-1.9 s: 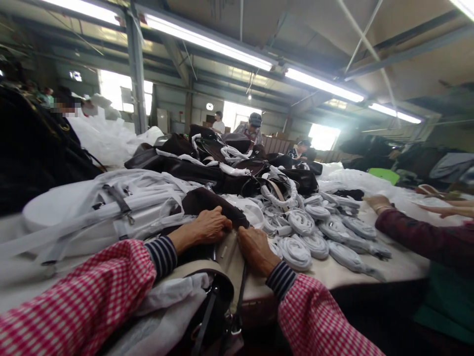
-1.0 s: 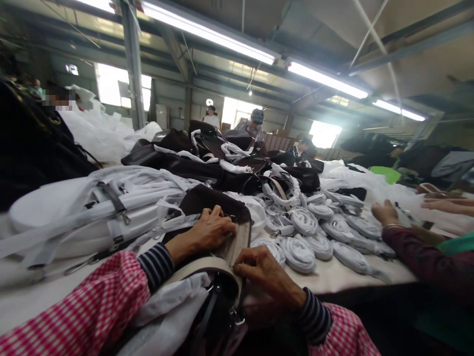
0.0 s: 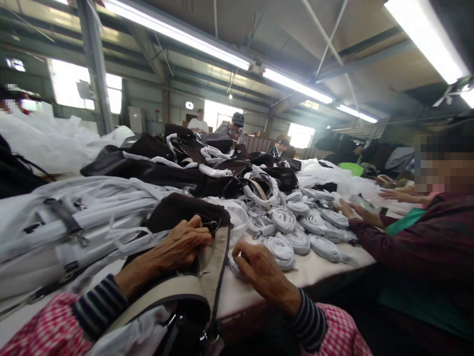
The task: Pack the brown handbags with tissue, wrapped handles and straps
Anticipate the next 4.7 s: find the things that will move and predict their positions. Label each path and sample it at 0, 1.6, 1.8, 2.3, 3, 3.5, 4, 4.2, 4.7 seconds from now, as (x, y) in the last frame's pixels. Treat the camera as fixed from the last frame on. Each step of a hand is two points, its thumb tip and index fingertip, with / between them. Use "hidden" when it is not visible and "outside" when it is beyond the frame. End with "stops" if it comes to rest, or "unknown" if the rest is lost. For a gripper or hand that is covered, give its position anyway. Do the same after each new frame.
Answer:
dark brown handbag with beige lining: (184, 272) (174, 263) (177, 266) (174, 269) (175, 271) (176, 269) (176, 266) (180, 264) (182, 261)
small yellow-green packet: hidden (233, 223) (217, 232) hidden hidden hidden hidden hidden hidden
left hand: (194, 246)/(198, 251) (177, 239)/(185, 239) (185, 238)/(192, 241) (194, 243)/(198, 245) (191, 244)/(193, 245) (187, 253)/(193, 254) (194, 236)/(195, 238) (192, 239)/(201, 241) (198, 238)/(208, 231)
right hand: (241, 258)/(238, 261) (234, 223)/(236, 229) (216, 231)/(227, 238) unknown

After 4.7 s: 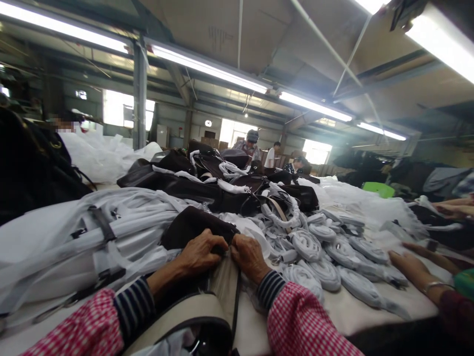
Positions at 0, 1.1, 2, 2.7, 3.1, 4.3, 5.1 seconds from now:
coiled white-wrapped strap with metal clasp: (270, 288) (270, 288) (267, 283) (278, 303) (275, 302) (255, 282) (271, 279)
left hand: (216, 257)/(226, 251) (230, 244)/(230, 248) (222, 236)/(223, 240) (225, 240)/(223, 245) (223, 240)/(223, 243) (224, 242)/(225, 246) (223, 247)/(224, 250)
right hand: (235, 247)/(233, 248) (267, 239)/(264, 228) (252, 308)/(250, 305) (305, 332)/(292, 338) (273, 355)/outside (243, 274)/(244, 281) (233, 273)/(238, 272)

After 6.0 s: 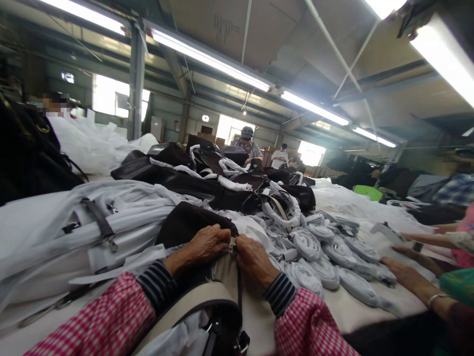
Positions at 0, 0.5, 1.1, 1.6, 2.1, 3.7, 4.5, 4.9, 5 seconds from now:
dark brown handbag with beige lining: (201, 277) (200, 277) (199, 278) (199, 277) (200, 278) (200, 247) (202, 272) stops
coiled white-wrapped strap with metal clasp: (274, 272) (277, 279) (275, 280) (274, 281) (275, 282) (277, 276) (267, 281) stops
right hand: (241, 256)/(238, 253) (248, 262)/(246, 263) (240, 255)/(237, 255) (238, 256)/(237, 259) (241, 254)/(237, 256) (243, 254)/(239, 253) (243, 228)/(244, 233) (242, 229)/(241, 236) (241, 230)/(240, 238)

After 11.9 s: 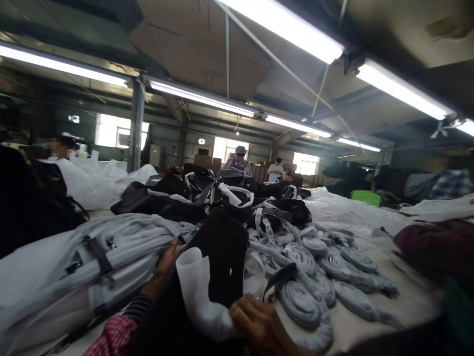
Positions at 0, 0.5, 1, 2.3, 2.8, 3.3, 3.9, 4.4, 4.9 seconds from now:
dark brown handbag with beige lining: (204, 287) (204, 283) (203, 299) (206, 300) (207, 302) (201, 306) (198, 307) (211, 293) (211, 290)
left hand: (187, 234)/(201, 244) (181, 235)/(185, 229) (178, 245)/(177, 244) unknown
right hand: (235, 317)/(233, 321) (233, 323)/(226, 313) (262, 350)/(241, 308) (256, 295)/(249, 285) (254, 240)/(249, 240) (237, 232)/(232, 238) (228, 271)/(233, 274) (255, 298)/(258, 298) (251, 272)/(247, 272)

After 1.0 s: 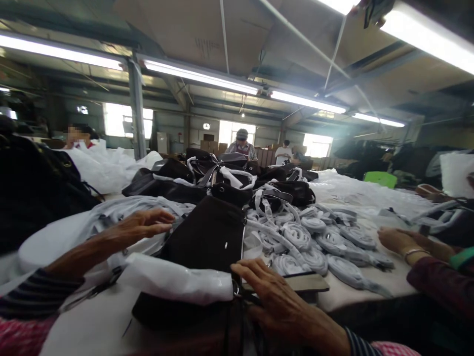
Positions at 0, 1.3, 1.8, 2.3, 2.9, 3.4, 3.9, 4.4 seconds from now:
dark brown handbag with beige lining: (199, 265) (203, 266) (199, 266) (196, 270) (195, 271) (209, 262) stops
right hand: (250, 305)/(232, 273) (248, 264)/(244, 257) (247, 217)/(244, 218) (229, 210)/(226, 215) (222, 243)/(228, 246) (249, 266)/(252, 267) (247, 246)/(245, 246) (248, 242)/(244, 244)

